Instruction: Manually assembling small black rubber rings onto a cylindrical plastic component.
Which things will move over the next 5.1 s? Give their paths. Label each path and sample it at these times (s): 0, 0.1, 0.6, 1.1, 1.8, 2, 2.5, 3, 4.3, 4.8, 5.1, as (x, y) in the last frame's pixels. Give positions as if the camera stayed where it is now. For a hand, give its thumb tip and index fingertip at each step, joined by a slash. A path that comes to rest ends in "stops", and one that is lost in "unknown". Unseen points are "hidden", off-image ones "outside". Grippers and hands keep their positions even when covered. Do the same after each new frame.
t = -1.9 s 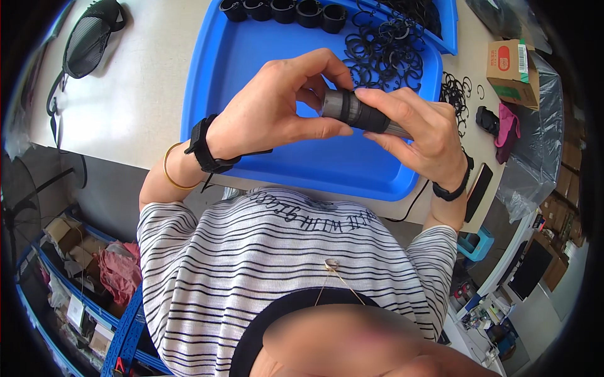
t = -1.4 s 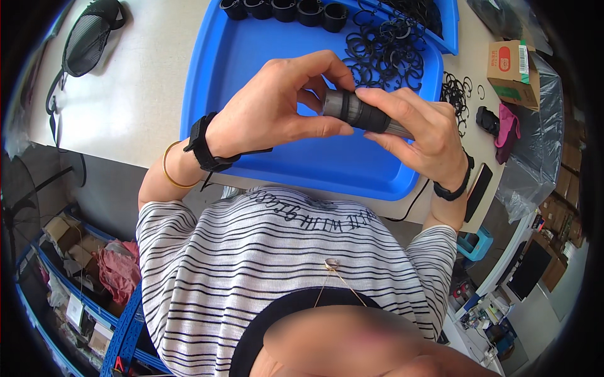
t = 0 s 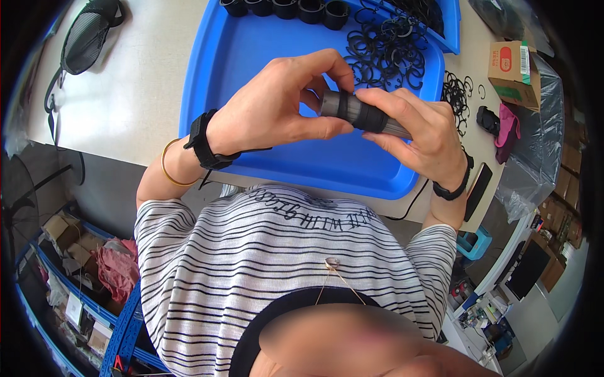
left hand: (338, 127)/(347, 89) (338, 127)/(347, 91) (341, 125)/(348, 90) (341, 126)/(348, 91) (343, 127)/(354, 85) (343, 128)/(351, 90) (343, 128)/(348, 95) (344, 128)/(351, 96) (343, 130)/(356, 98) (345, 129)/(356, 95) (343, 129)/(358, 100)

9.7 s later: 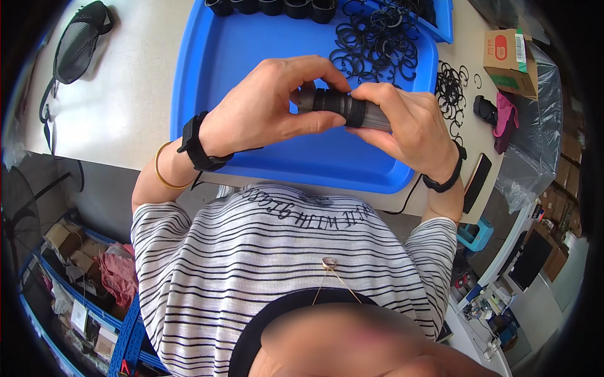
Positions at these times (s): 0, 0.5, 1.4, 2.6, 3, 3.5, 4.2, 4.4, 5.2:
stack of black rings: (340, 106) (337, 108) (338, 107) (337, 106) (336, 105) (335, 103) (334, 102) (334, 102) (330, 97)

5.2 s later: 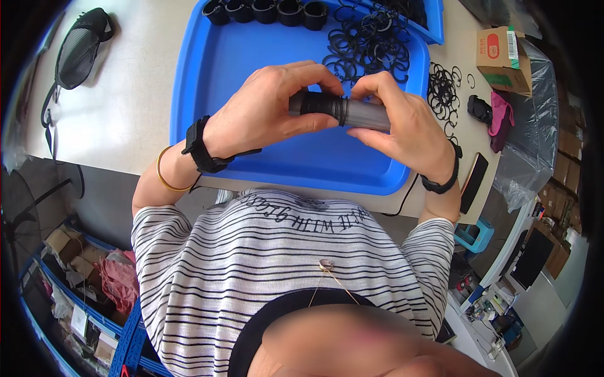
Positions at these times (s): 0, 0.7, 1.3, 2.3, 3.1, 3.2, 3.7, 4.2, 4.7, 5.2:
grey cylindrical mandrel: (341, 110) (353, 93) (291, 12) (255, 9) (264, 3) (264, 3) (261, 2) (269, 1) outside (374, 58)
stack of black rings: (324, 107) (329, 110) (269, 50) (243, 33) (263, 29) (263, 29) (264, 31) (276, 29) (284, 21) (261, 21)
left hand: (325, 123)/(333, 94) (313, 110)/(339, 48) (273, 47)/(286, 5) (252, 20)/(246, 7) (257, 28)/(253, 13) (257, 28)/(253, 13) (256, 27)/(250, 14) (263, 25)/(250, 13) (259, 21)/(256, 1) (251, 66)/(261, 49)
right hand: (353, 129)/(361, 93) (363, 113)/(357, 79) (300, 18)/outside outside outside outside outside outside outside (387, 66)/(385, 40)

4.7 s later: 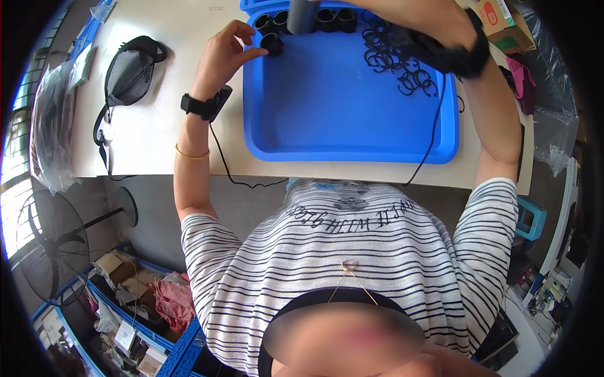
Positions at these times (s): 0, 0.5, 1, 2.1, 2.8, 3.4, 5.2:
grey cylindrical mandrel: (302, 11) (357, 51) (358, 55) (361, 62) (357, 69) (328, 82) (336, 79)
stack of black rings: (272, 44) (250, 53) stops
left hand: (264, 50)/(256, 35) (270, 90)/(274, 73) (271, 85)/(268, 65) (291, 93)/(273, 48) (285, 96)/(267, 59) (290, 56)/(294, 31) (131, 337)/(121, 325)
right hand: outside (370, 53)/(359, 32) (369, 59)/(352, 35) (371, 66)/(357, 39) (367, 72)/(351, 48) (339, 97)/(317, 71) (401, 79)/(406, 65)

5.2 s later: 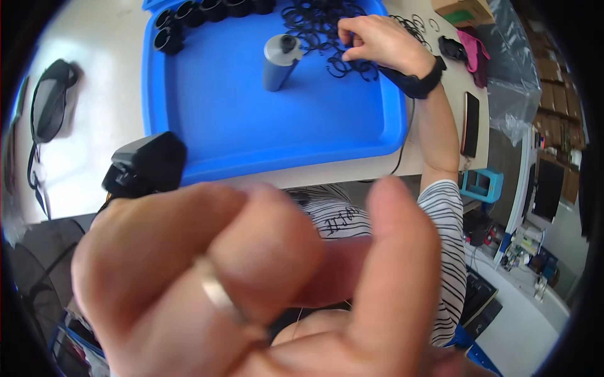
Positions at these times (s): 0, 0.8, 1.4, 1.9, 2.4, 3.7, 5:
left hand: outside (252, 265)/(253, 249) (276, 240)/(242, 178) (283, 260)/(256, 307) (215, 330)/(188, 163) (218, 44)/(228, 6) (275, 61)/(284, 21)
right hand: (355, 59)/(360, 45) (335, 33)/(341, 28) (343, 23)/(344, 18) (329, 18)/(329, 20) (342, 20)/(346, 19) (347, 7)/(352, 6) outside

